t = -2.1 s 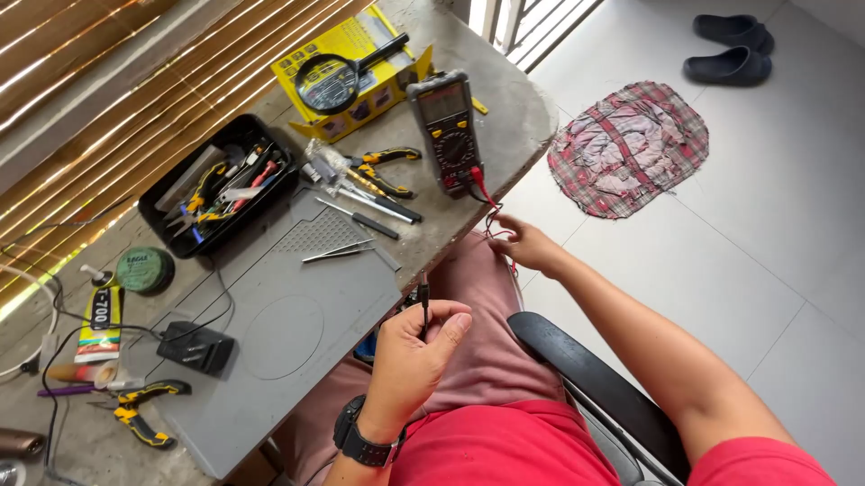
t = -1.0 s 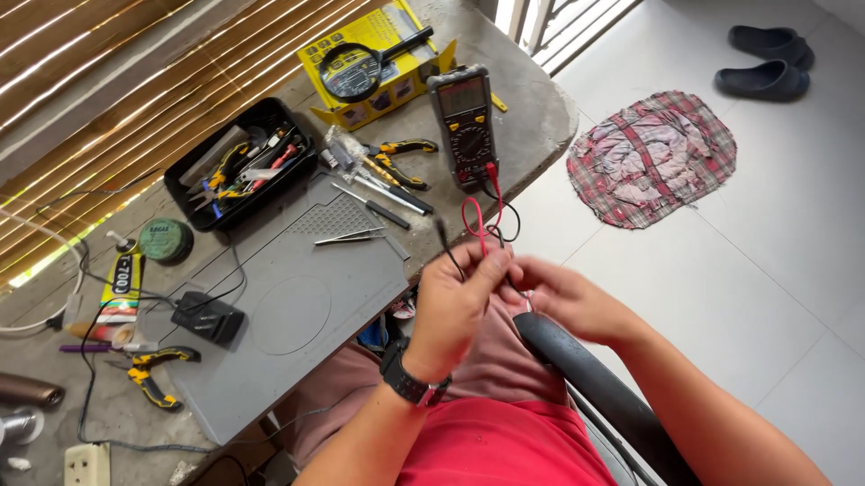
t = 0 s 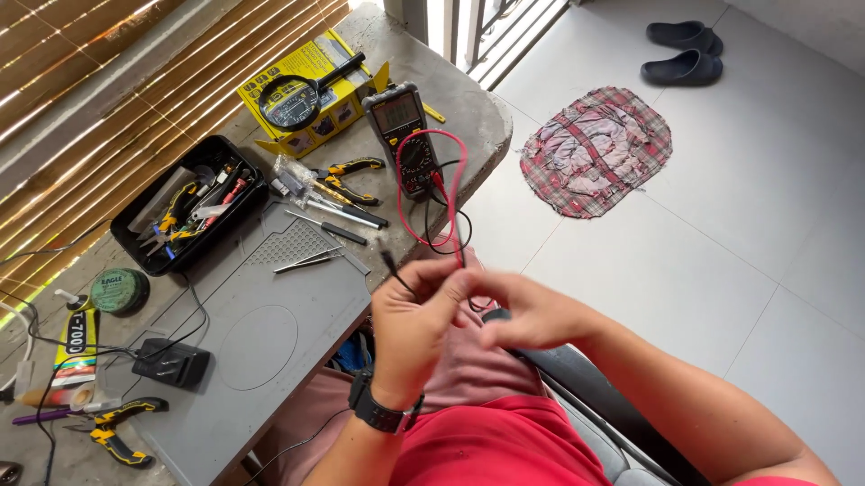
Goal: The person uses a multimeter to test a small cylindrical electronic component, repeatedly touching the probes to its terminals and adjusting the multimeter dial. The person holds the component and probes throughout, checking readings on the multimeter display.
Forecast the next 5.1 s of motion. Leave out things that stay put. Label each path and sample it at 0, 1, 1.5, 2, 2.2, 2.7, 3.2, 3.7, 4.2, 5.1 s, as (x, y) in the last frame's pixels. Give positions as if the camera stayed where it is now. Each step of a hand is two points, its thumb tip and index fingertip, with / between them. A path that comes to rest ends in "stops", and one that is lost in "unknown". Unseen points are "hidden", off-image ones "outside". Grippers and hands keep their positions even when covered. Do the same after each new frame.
black barrel plug with cable: (388, 259) (335, 316) (250, 335) (216, 357) (252, 348) (281, 343) (284, 346) (301, 336) (306, 311) (282, 314)
red multimeter probe with lead: (462, 263) (531, 379) (355, 326) (309, 312) (315, 306) (275, 296) (272, 297) (276, 296) (291, 262) (269, 262)
black multimeter probe with lead: (469, 277) (496, 371) (374, 310) (354, 291) (357, 287) (322, 269) (317, 271) (316, 272) (361, 270) (363, 276)
left hand: (470, 277)/(461, 269) (367, 351)/(431, 315) (335, 321)/(343, 306) (214, 374)/(250, 340) (255, 358)/(280, 343) (281, 350)/(294, 334) (285, 345)/(297, 331) (301, 339)/(312, 330) (304, 318)/(320, 299) (325, 301)/(298, 315)
right hand: (481, 337)/(443, 299) (602, 340)/(565, 279) (348, 345)/(330, 283) (341, 295)/(333, 289) (344, 286)/(338, 284) (302, 275)/(300, 275) (292, 281)/(292, 282) (290, 288)/(290, 289) (355, 248)/(332, 265) (345, 286)/(339, 283)

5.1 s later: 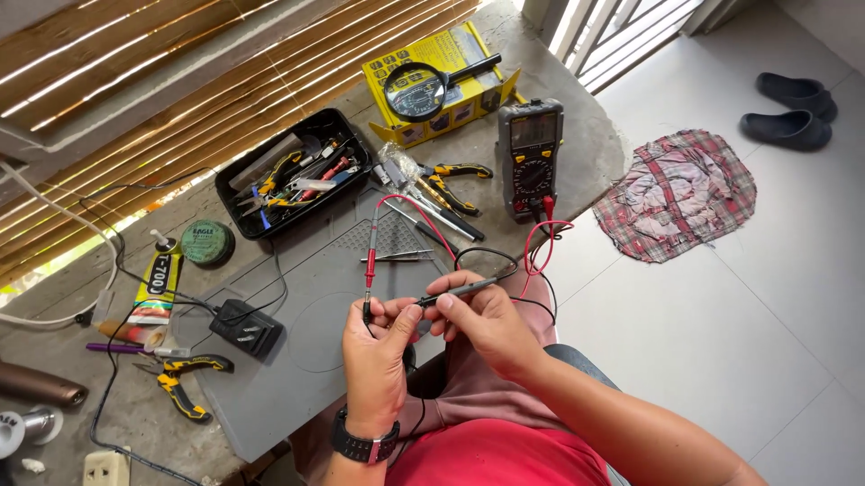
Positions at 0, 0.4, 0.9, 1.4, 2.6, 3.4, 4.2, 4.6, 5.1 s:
right hand: (439, 299)/(430, 294) (526, 331)/(517, 340) (533, 182)/(540, 167) (531, 174)/(541, 170) (551, 177)/(546, 173) (529, 177)/(546, 175) (536, 174)/(544, 180) (554, 182)/(550, 182) (564, 183)/(559, 187)

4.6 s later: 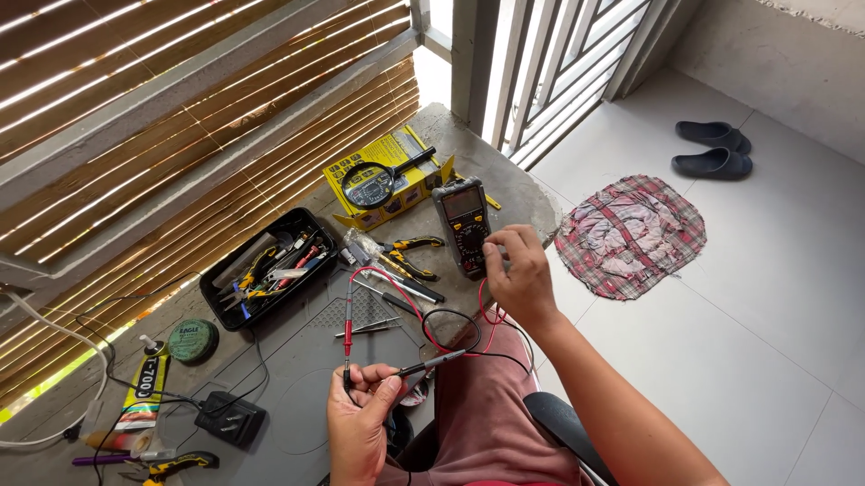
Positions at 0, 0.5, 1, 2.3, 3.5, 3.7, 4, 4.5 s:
black barrel plug with cable: (347, 378) (347, 378) (350, 375) (369, 359) (366, 372) stops
red multimeter probe with lead: (349, 328) (348, 328) (349, 328) (371, 317) stops
black multimeter probe with lead: (431, 363) (430, 363) (413, 368) (392, 352) (403, 369) (402, 372) stops
left hand: (394, 381)/(360, 384) (394, 381)/(360, 385) (398, 377)/(364, 380) (374, 368)/(388, 368) (385, 365)/(385, 358) (383, 366)/(383, 361) (379, 369)/(383, 362) (374, 367)/(383, 357)
right hand: (491, 244)/(488, 245) (500, 244)/(497, 248) (412, 383)/(410, 355) (397, 355)/(387, 346) (399, 367)/(381, 358) (398, 371)/(384, 363) stops

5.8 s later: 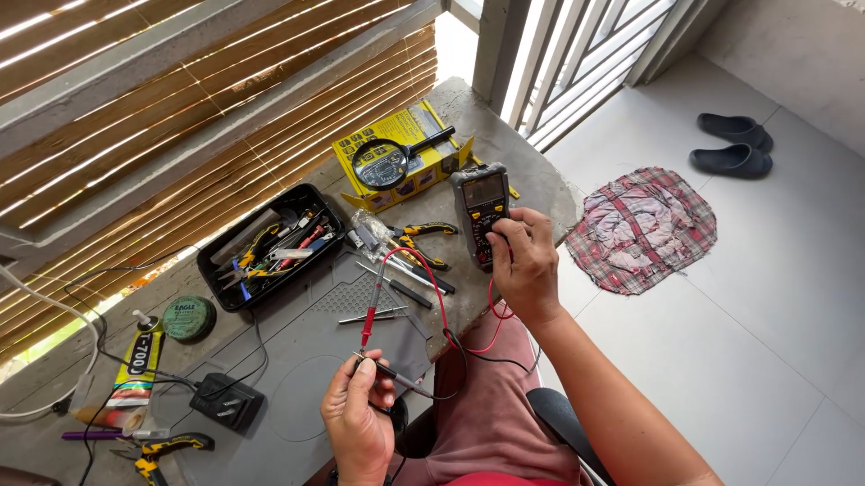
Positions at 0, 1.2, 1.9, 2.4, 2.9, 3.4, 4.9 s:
black barrel plug with cable: (359, 362) (362, 362) (376, 359) (374, 361) (385, 361) (391, 355) (386, 375)
red multimeter probe with lead: (370, 316) (374, 318) (395, 318) (396, 319) (400, 317) (401, 312) (382, 333)
black multimeter probe with lead: (403, 381) (406, 384) (411, 370) (419, 366) (418, 366) (413, 360) (410, 372)
left hand: (367, 365)/(379, 355) (368, 365)/(381, 355) (378, 366)/(395, 351) (370, 366)/(387, 376) (385, 366)/(403, 366) (389, 363)/(406, 350) (387, 384)/(396, 381)
right hand: (495, 233)/(497, 227) (398, 399)/(395, 379) (410, 376)/(396, 355) (422, 368)/(413, 360) (411, 368)/(406, 360) (416, 363)/(410, 356) (414, 373)/(404, 370)

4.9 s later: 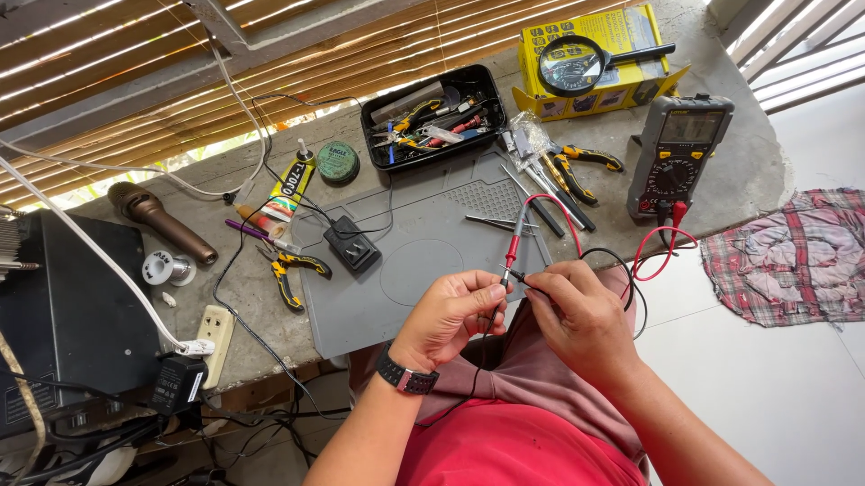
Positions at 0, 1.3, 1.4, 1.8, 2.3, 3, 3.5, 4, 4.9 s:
black barrel plug with cable: (504, 281) (483, 289) (483, 288) (483, 287) (478, 291) (479, 288) (477, 271) stops
black multimeter probe with lead: (532, 286) (511, 299) (513, 297) (511, 298) (516, 306) (517, 309) (510, 297) (505, 305) (506, 311)
left hand: (504, 288)/(510, 290) (488, 300)/(486, 286) (488, 300)/(487, 289) (487, 291)/(491, 288) (497, 291)/(487, 292) (494, 289)/(487, 286) (494, 273)/(487, 270) (486, 276)/(479, 277) (485, 277)/(478, 275)
right hand: (535, 289)/(528, 282) (510, 301)/(504, 292) (512, 301)/(505, 291) (509, 303)/(503, 293) (507, 301)/(497, 295) (502, 301)/(495, 297) (507, 305)/(508, 287) (647, 236)/(640, 233) (671, 172)/(679, 180)

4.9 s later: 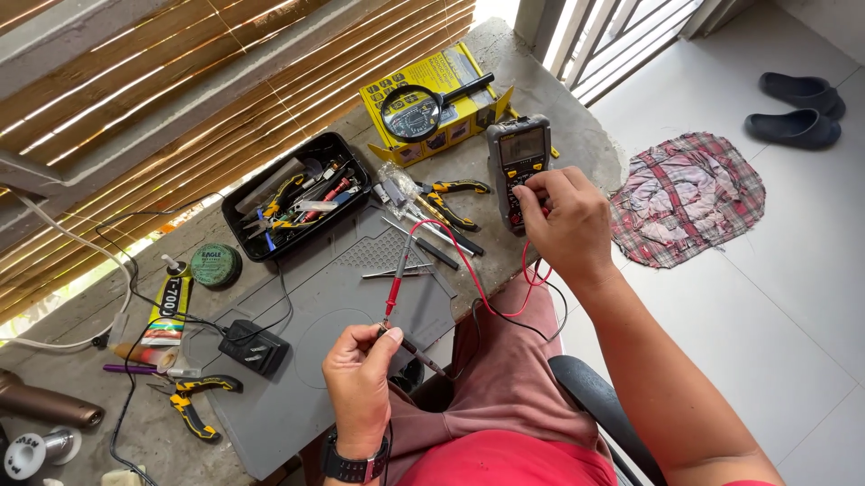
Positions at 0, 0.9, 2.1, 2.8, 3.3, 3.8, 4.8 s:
right hand: (521, 187)/(529, 193) (559, 194)/(557, 191) (514, 193)/(536, 191) (522, 183)/(537, 197) (552, 181)/(553, 204) (532, 185)/(535, 198) (545, 192)/(552, 210)

